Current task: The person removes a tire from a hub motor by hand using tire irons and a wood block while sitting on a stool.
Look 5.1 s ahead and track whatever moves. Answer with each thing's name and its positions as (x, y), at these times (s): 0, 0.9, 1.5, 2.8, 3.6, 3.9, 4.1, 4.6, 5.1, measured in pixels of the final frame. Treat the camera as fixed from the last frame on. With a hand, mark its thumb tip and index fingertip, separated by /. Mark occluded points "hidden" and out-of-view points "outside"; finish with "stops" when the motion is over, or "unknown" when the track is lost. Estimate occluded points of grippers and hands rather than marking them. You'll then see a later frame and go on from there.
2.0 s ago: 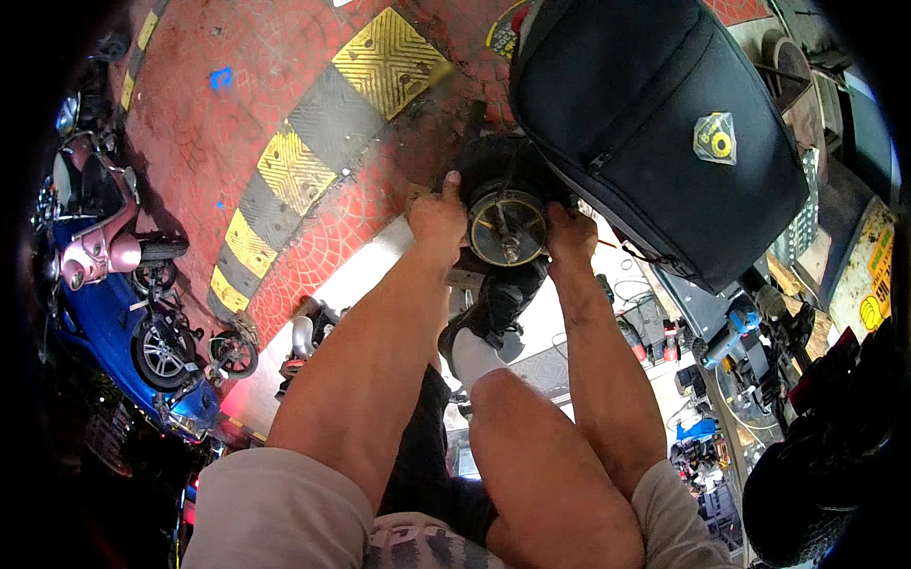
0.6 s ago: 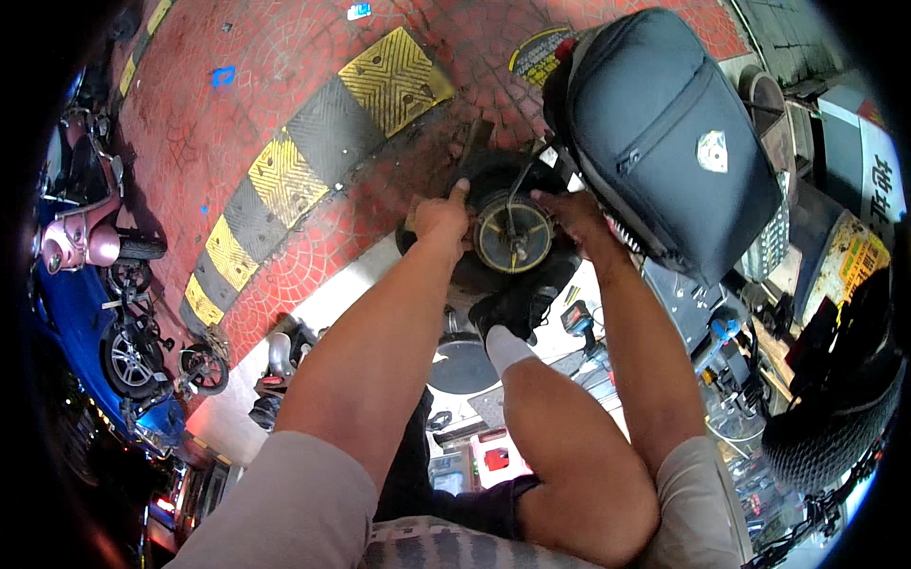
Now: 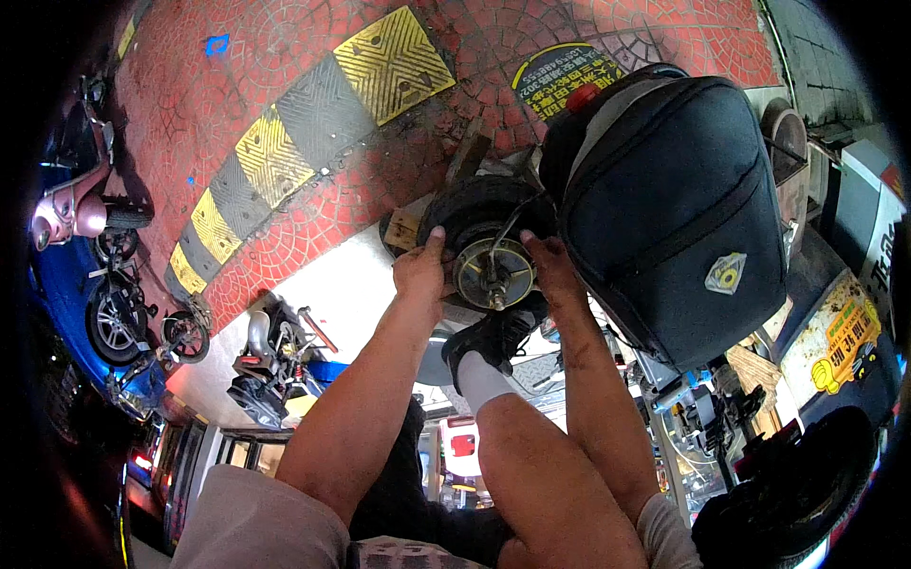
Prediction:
right hand: (529, 239)/(531, 250) (523, 249)/(529, 250) (523, 249)/(537, 239) (523, 243)/(532, 245) (514, 237)/(530, 224) (508, 237)/(525, 227) (510, 244)/(527, 232) (526, 254)/(546, 240) (510, 249)/(527, 233)

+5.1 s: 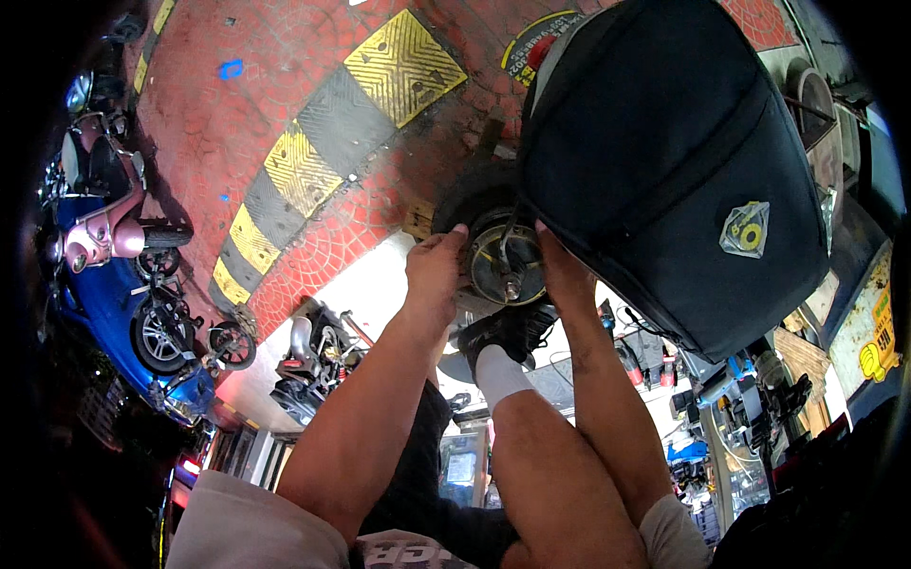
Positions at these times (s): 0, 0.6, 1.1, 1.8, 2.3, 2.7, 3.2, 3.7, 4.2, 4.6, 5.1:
left hand: (460, 226)/(468, 237) (475, 276)/(466, 253) (474, 276)/(455, 262) (475, 270)/(457, 275) (477, 261)/(455, 272) (480, 259)/(456, 268) (481, 246)/(456, 258) (484, 261)/(480, 277) (475, 247)/(486, 256) (472, 192)/(449, 171) (477, 185)/(448, 169)
right hand: (532, 235)/(551, 218) (544, 275)/(556, 252) (540, 273)/(553, 250) (537, 263)/(555, 257) (530, 269)/(550, 256) (531, 268)/(550, 253) (531, 263)/(550, 244) (534, 258)/(553, 252) (495, 271)/(517, 255) (498, 270)/(522, 250) (499, 264)/(527, 241)

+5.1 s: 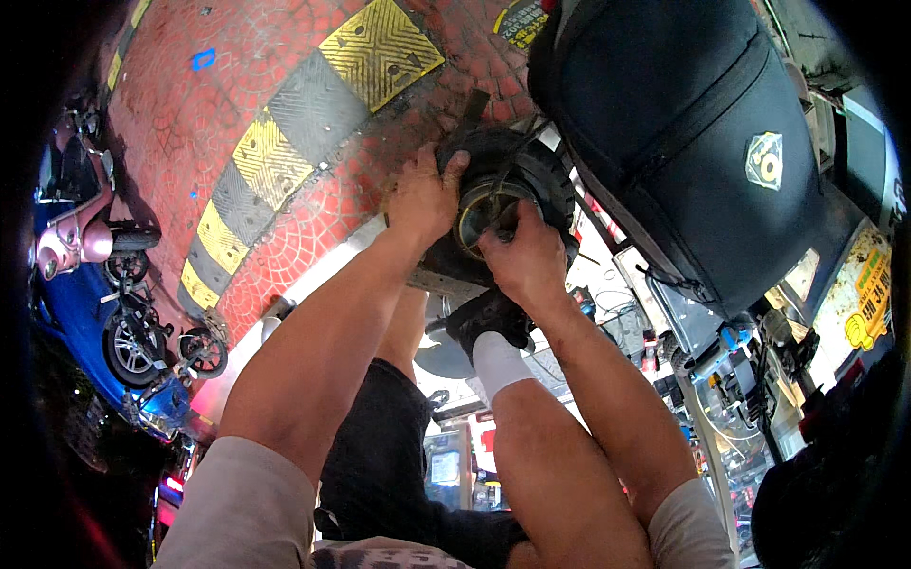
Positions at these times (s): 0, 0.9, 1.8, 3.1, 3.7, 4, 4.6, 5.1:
hub motor wheel with black tire: (495, 208) (496, 207) (490, 163) (475, 186) (514, 260) (496, 248) (493, 225) (504, 315)
light wooden plank: (389, 192) (389, 192) (389, 192) (389, 192) (389, 192) (389, 192) (498, 292) (626, 451)
left hand: (462, 157)/(429, 145) (455, 163)/(431, 141) (434, 135)/(398, 99) (432, 138)/(429, 108) (470, 247)/(472, 253) (453, 209)/(447, 233) (428, 205)/(436, 199) (462, 325)/(469, 311)
right hand: (487, 237)/(514, 214) (495, 221)/(524, 204) (556, 191)/(579, 168) (515, 228)/(515, 212) (599, 264)/(569, 239) (552, 292)/(576, 228) (552, 360)/(565, 338) (621, 433)/(625, 426)

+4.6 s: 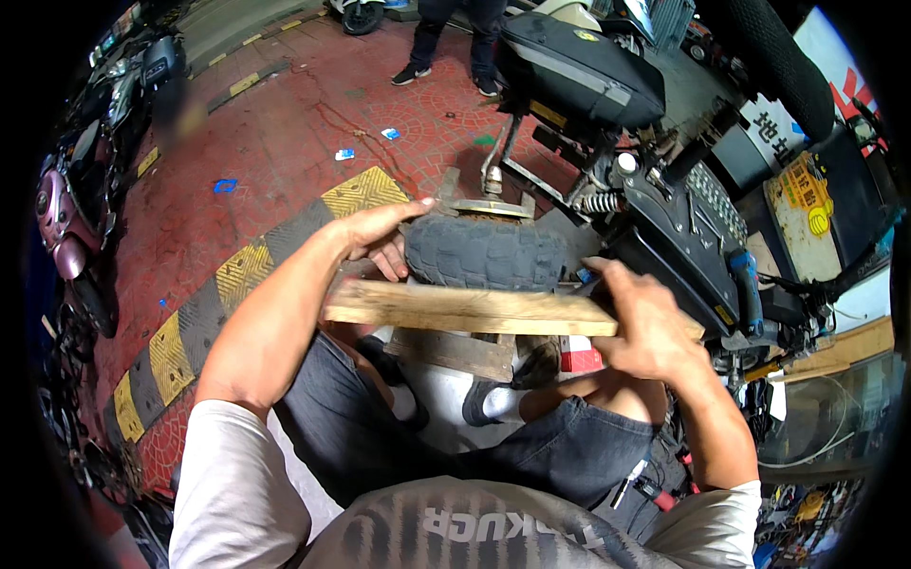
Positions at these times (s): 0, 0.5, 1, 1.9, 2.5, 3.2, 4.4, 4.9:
hub motor wheel with black tire: (484, 248) (522, 261) (510, 249) (497, 206) (496, 203) (495, 204) (468, 164) (444, 163)
light wooden plank: (505, 310) (763, 486) (680, 475) hidden hidden hidden hidden hidden
left hand: (429, 199)/(427, 243) (472, 308)/(484, 211) (452, 263)/(500, 199) (503, 193)/(489, 131) (474, 215)/(463, 177) (497, 259)/(461, 209) (385, 130)/(406, 135) (375, 131)/(390, 123)
right hand: (602, 330)/(597, 260) (737, 494)/(733, 490) (665, 475)/(665, 480) (529, 250)/(576, 182) (495, 256)/(534, 213) (502, 248)/(532, 229) (558, 139)/(526, 143) (512, 142)/(497, 134)

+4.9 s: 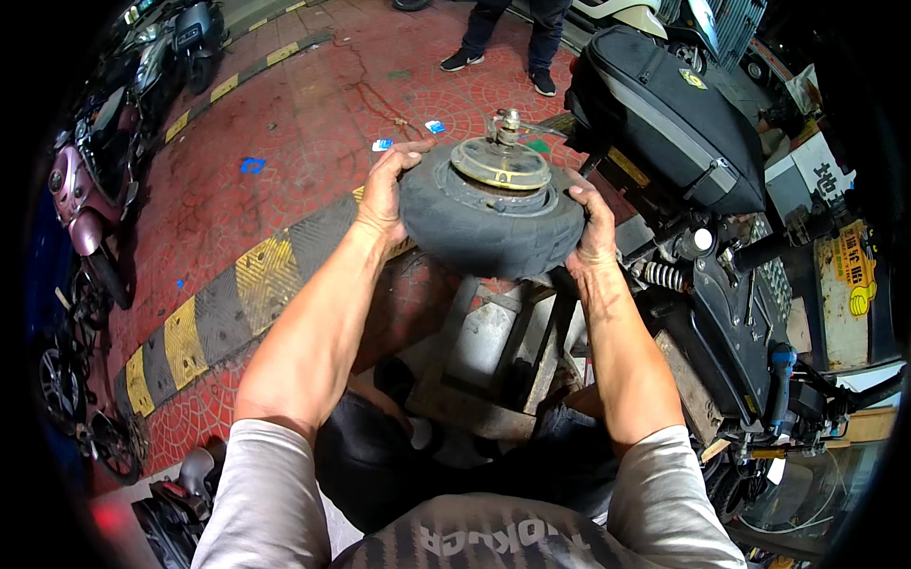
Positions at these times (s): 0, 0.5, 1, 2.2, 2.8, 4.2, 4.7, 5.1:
hub motor wheel with black tire: (492, 203) (496, 224) (500, 223) (507, 223) (508, 219) (500, 214) (486, 218) (477, 208)
left hand: (411, 156)/(431, 144) (442, 177)/(459, 193) (447, 181)/(443, 185) (458, 175)/(458, 189) (451, 173)/(454, 190) (443, 161)/(450, 179) (428, 170)/(442, 187) (427, 168)/(441, 194)
right hand: (576, 189)/(557, 171) (572, 207)/(561, 209) (569, 204)/(554, 213) (574, 206)/(568, 220) (575, 196)/(567, 208) (572, 187)/(564, 206) (545, 186)/(532, 200) (542, 168)/(528, 187)

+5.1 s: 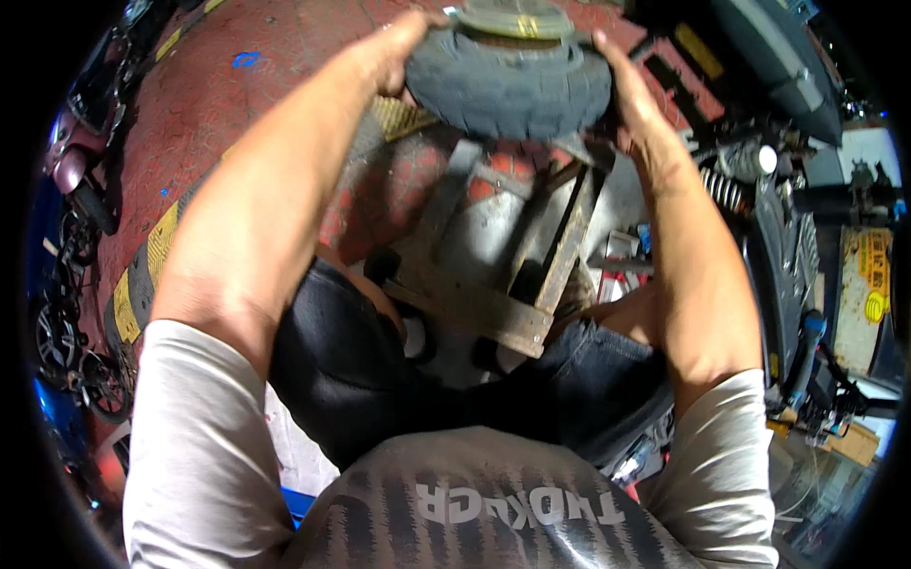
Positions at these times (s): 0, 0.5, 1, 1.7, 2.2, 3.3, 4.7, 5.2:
hub motor wheel with black tire: (508, 71) (464, 51) (491, 45) (462, 36) (490, 62) (509, 69) stops
left hand: (451, 21)/(465, 54) (426, 9)/(446, 28) (450, 53)/(482, 37) outside outside/(442, 17) (438, 11)/(453, 33) (446, 32)/(469, 14) outside
right hand: (597, 33)/(571, 61) (605, 11)/(557, 34) (620, 19)/(567, 33) (604, 1)/(548, 16) (598, 37)/(580, 59) (601, 64)/(576, 82) (587, 69)/(594, 25) (570, 20)/(572, 19)

